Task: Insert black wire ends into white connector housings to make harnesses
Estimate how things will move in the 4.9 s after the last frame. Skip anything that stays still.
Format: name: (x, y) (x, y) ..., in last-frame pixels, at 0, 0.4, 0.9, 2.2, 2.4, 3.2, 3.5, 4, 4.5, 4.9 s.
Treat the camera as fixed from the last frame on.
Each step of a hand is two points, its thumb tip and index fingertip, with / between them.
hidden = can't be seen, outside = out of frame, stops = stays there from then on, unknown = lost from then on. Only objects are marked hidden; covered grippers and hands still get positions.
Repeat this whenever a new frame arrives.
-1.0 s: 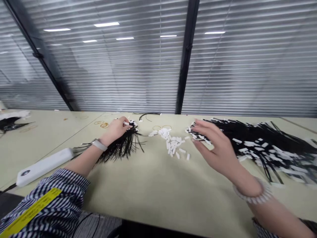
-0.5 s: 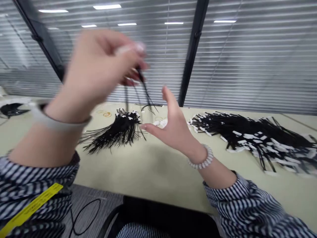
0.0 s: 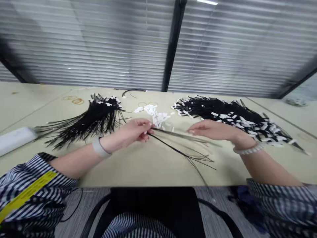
black wire bundle with white connector: (176, 141) (179, 144) (178, 142) (172, 143) (172, 143) (173, 144) (154, 140) (161, 141) (170, 143) (172, 141)
white connector housing: hidden (172, 128) (153, 124) (152, 131) (151, 133) (150, 140) (149, 141) (149, 134) (149, 131) (149, 131)
left hand: (154, 125)/(154, 127) (155, 136)/(156, 135) (156, 135)/(155, 135) (155, 136)/(154, 138) (155, 136)/(154, 138) (152, 141)/(154, 141) (151, 141)/(153, 142) (153, 138)/(150, 141) (152, 135)/(150, 139) (152, 135)/(151, 139)

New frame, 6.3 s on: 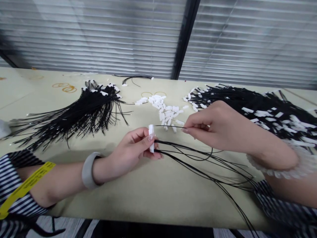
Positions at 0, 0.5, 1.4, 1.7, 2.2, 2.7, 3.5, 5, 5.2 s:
black wire bundle with white connector: (188, 153) (190, 157) (191, 159) (193, 154) (191, 157) (191, 148) (192, 147) (185, 159) (185, 159)
white connector housing: (151, 130) (155, 133) (155, 135) (153, 131) (153, 132) (153, 131) (152, 131) (159, 140) (159, 140)
left hand: (157, 138)/(155, 142) (160, 141)/(157, 147) (160, 145)/(157, 148) (158, 139)/(158, 142) (159, 139)/(157, 142) (159, 138)/(157, 144) (158, 137)/(156, 143) (165, 148)/(157, 154) (165, 148)/(157, 154)
right hand: (191, 129)/(192, 136) (177, 129)/(178, 136) (177, 120)/(181, 112) (190, 122)/(199, 127) (175, 140)/(186, 147) (224, 82)/(216, 84) (207, 107)/(206, 114) (174, 134)/(160, 123) (174, 134)/(160, 122)

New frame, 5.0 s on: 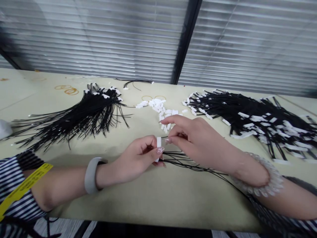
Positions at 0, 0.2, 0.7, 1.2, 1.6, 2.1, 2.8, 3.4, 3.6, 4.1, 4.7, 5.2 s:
black wire bundle with white connector: (184, 161) (184, 161) (183, 165) (189, 169) (191, 156) (188, 146) (185, 158) (186, 152) (187, 148) (187, 154) (186, 165) (186, 165)
white connector housing: (159, 142) (159, 142) (160, 148) (160, 148) (155, 139) (150, 131) (153, 139) (153, 133) (151, 131) (155, 136) (158, 143) (159, 143)
left hand: (165, 149)/(157, 156) (165, 150)/(157, 156) (164, 156)/(159, 164) (164, 155)/(160, 163) (162, 146)/(158, 153) (157, 137)/(155, 144) (161, 145)/(161, 149) (160, 140)/(158, 143) (158, 138)/(156, 142) (160, 144)/(160, 149) (163, 151)/(162, 159) (165, 150)/(162, 159)
right hand: (173, 136)/(160, 125) (174, 136)/(160, 125) (174, 139)/(158, 128) (171, 139)/(158, 129) (187, 129)/(192, 132) (193, 127)/(203, 133) (178, 149)/(188, 160) (195, 135)/(194, 141) (217, 104)/(209, 104) (190, 126)/(188, 133) (172, 137)/(173, 143) (174, 139)/(175, 145)

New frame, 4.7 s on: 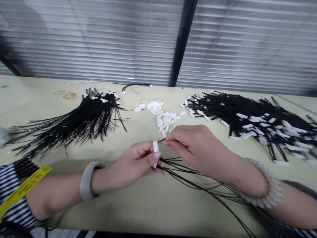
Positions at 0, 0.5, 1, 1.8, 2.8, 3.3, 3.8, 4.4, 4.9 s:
black wire bundle with white connector: (183, 169) (184, 170) (182, 171) (186, 163) (186, 157) (188, 168) (185, 176) (185, 177) (185, 173)
white connector housing: (156, 147) (156, 148) (157, 148) (152, 142) (152, 139) (157, 145) (159, 151) (160, 153) (158, 147)
left hand: (160, 155)/(159, 164) (162, 155)/(159, 164) (162, 157)/(160, 166) (160, 149)/(157, 155) (159, 144)/(156, 151) (163, 153)/(159, 162) (164, 159)/(161, 167) (164, 161)/(161, 169) (163, 156)/(160, 164)
right hand: (169, 141)/(170, 147) (171, 142)/(173, 149) (171, 143)/(175, 151) (176, 139)/(186, 145) unknown

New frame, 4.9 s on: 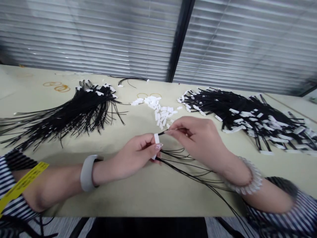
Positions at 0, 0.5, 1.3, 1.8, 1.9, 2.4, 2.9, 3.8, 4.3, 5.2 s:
black wire bundle with white connector: (182, 161) (181, 144) (180, 143) (181, 146) (182, 144) (188, 152) (183, 155) (178, 161) (179, 164) (181, 170)
white connector housing: (157, 138) (150, 129) (150, 129) (152, 130) (152, 130) (154, 134) (155, 132) (157, 138) (158, 141) (158, 143)
left hand: (162, 146)/(159, 154) (156, 135)/(155, 142) (158, 134)/(155, 140) (157, 136)/(156, 140) (156, 137)/(155, 140) (156, 140)/(152, 145) (161, 138)/(159, 142) (162, 146)/(161, 152) (161, 148)/(161, 156) (163, 151)/(161, 159)
right hand: (171, 131)/(172, 135) (189, 143)/(186, 147) (174, 148)/(173, 150) (185, 137)/(179, 142) (188, 130)/(186, 134) (300, 93)/(315, 68) (197, 140)/(186, 142) (175, 137)/(173, 143) (178, 141)/(174, 145) (169, 142)/(166, 149)

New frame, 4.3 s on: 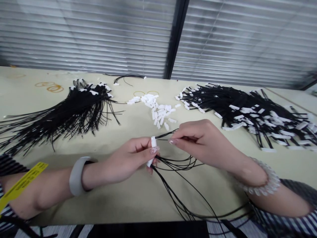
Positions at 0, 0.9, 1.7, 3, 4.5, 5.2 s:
black wire bundle with white connector: (176, 167) (178, 173) (171, 154) (172, 154) (178, 167) (178, 147)
white connector housing: (154, 142) (153, 144) (147, 134) (147, 134) (157, 149) (144, 133)
left hand: (157, 150)/(157, 158) (158, 152)/(157, 161) (154, 140)/(153, 147) (154, 139)/(153, 146) (160, 156)/(158, 166) (152, 140)/(151, 146)
right hand: (174, 141)/(171, 146) (165, 143)/(162, 150) (174, 151)/(187, 161) (175, 139)/(179, 151) (171, 141)/(184, 154) (186, 129)/(190, 136)

